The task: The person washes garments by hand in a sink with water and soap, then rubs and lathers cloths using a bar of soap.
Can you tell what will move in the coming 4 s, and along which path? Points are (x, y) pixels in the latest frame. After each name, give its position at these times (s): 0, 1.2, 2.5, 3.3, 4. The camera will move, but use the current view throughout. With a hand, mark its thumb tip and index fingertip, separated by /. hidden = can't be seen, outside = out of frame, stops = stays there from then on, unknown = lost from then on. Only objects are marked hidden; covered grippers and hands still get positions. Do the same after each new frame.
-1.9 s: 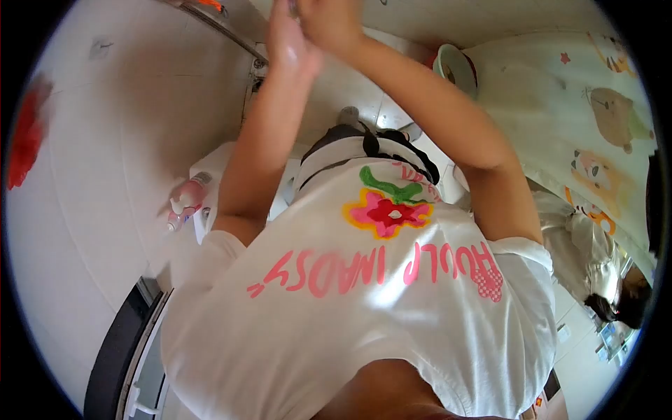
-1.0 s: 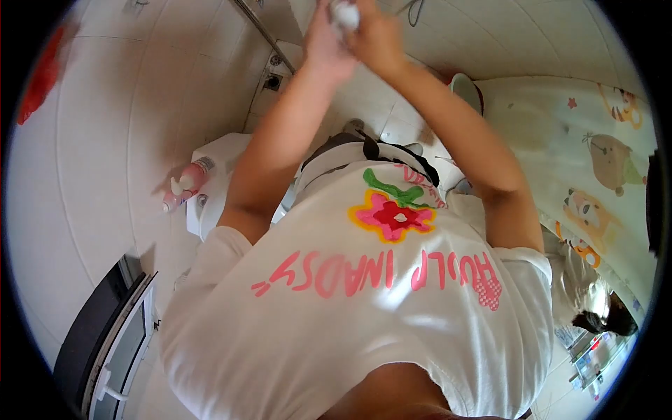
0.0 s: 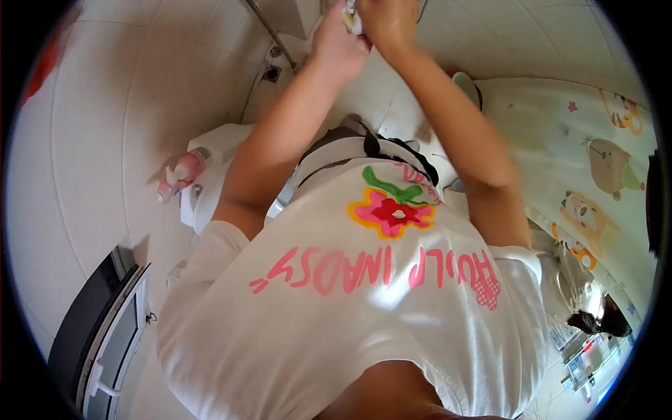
small white cloth: (354, 19) (346, 12) (398, 17) (396, 39) (398, 47)
small yellow soap bar: (348, 19) (323, 18) hidden hidden hidden
left hand: (338, 0)/outside (306, 4)/outside outside (388, 8)/(391, 7) (394, 8)/(387, 6)
right hand: outside (361, 3)/outside outside (430, 19)/(410, 10) (425, 23)/(392, 15)

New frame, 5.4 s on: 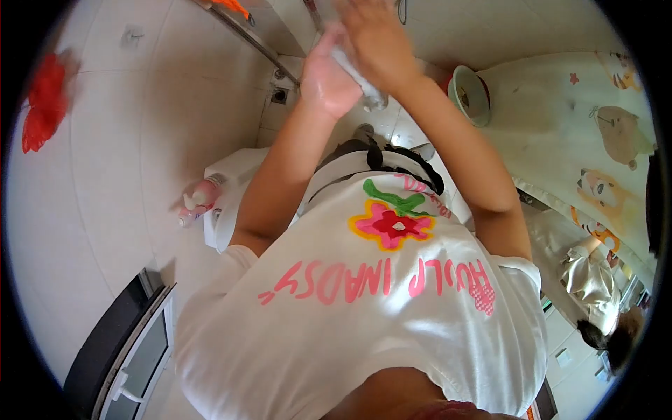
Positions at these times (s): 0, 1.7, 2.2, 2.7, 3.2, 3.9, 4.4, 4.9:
small white cloth: (357, 76) (348, 83) (310, 59) (346, 59) (311, 97) (234, 82) (240, 80) (225, 55)
small yellow soap bar: hidden hidden hidden hidden hidden (207, 68) (229, 82) hidden
left hand: (327, 30)/(354, 15) (314, 30)/(345, 12) (288, 26)/(324, 8) (288, 34)/(326, 20) (284, 41)/(326, 29) (187, 55)/(203, 22) (206, 59)/(220, 36) (207, 68)/(231, 43)
right hand: (340, 25)/outside (316, 52)/(317, 11) (307, 74)/(300, 31) (307, 83)/(307, 41) (290, 68)/(296, 25) (287, 58)/(251, 77) (248, 95)/(243, 64) (234, 80)/(225, 52)

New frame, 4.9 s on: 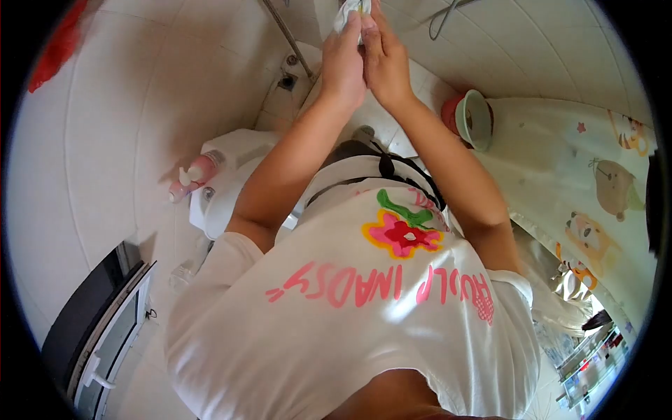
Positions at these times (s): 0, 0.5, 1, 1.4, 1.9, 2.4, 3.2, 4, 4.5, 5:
small white cloth: (355, 15) (301, 18) (257, 49) (257, 45) (324, 32) (338, 52) (360, 30) (334, 36) (330, 53) (342, 40)
small yellow soap bar: hidden hidden hidden hidden hidden (359, 29) hidden (308, 38) (344, 43) (376, 63)
left hand: (334, 17)/(357, 7) (300, 1)/outside (245, 53)/(257, 37) (242, 47)/(254, 28) (314, 33)/(326, 19) (276, 35)/(304, 6) (334, 27)/(345, 18) (299, 24)/(306, 4) (303, 27)/(315, 6) (303, 21)/(308, 1)
right hand: (355, 41)/(356, 12) (324, 24)/(307, 25) (274, 68)/(263, 58) (278, 67)/(265, 48) (330, 33)/(323, 16) (391, 30)/(363, 28) (357, 31)/(343, 15) (374, 22)/(368, 10) (358, 33)/(349, 32) (377, 41)/(364, 44)

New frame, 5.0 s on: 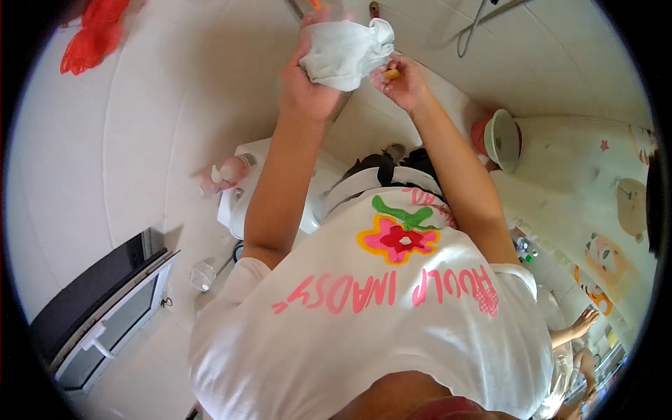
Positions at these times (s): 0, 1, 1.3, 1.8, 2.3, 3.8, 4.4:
small white cloth: (344, 52) (352, 66) (352, 62) (333, 84) (345, 92) (357, 64) (342, 71)
small yellow soap bar: (392, 73) hidden hidden hidden (352, 64) (387, 52) (361, 86)
left hand: (305, 36)/(309, 16) (328, 49)/(322, 33) (327, 54)/(338, 42) (315, 65)/(330, 54) (324, 61)/(344, 52) (355, 53)/(353, 36) (321, 54)/(339, 38)
right hand: (391, 52)/(379, 54) (360, 51)/(358, 53) (335, 43)/(342, 53) (311, 50)/(303, 54) (362, 47)/(336, 46) (366, 37)/(363, 29) (340, 69)/(329, 56)

